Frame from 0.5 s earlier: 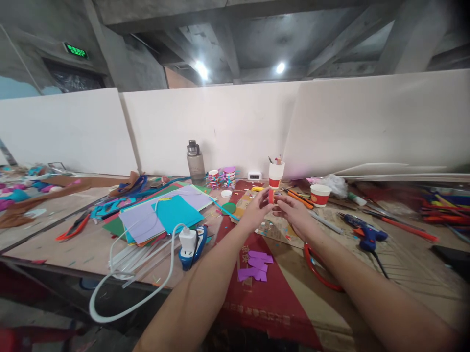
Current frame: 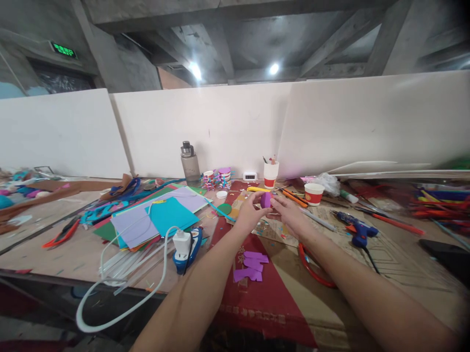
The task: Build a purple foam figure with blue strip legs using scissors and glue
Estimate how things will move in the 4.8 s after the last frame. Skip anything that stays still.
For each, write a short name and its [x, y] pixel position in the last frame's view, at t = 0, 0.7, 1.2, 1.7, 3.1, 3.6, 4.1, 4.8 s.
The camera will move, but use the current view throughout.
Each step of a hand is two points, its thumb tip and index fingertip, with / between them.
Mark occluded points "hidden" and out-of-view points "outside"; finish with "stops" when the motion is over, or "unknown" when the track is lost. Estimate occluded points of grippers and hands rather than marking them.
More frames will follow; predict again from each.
purple and orange round foam piece: [266, 199] [266, 202] [262, 203] [265, 203] [242, 192] [232, 187] [232, 188] [247, 196]
left hand: [274, 210]/[267, 195] [265, 200]/[261, 198] [259, 193]/[259, 192] [262, 195]/[259, 189] [239, 193]/[238, 189] [230, 189]/[227, 187] [231, 188]/[229, 187] [250, 195]/[248, 191]
right hand: [269, 199]/[264, 201] [271, 199]/[268, 201] [264, 211]/[263, 212] [264, 213]/[264, 192] [244, 188]/[242, 186] unknown

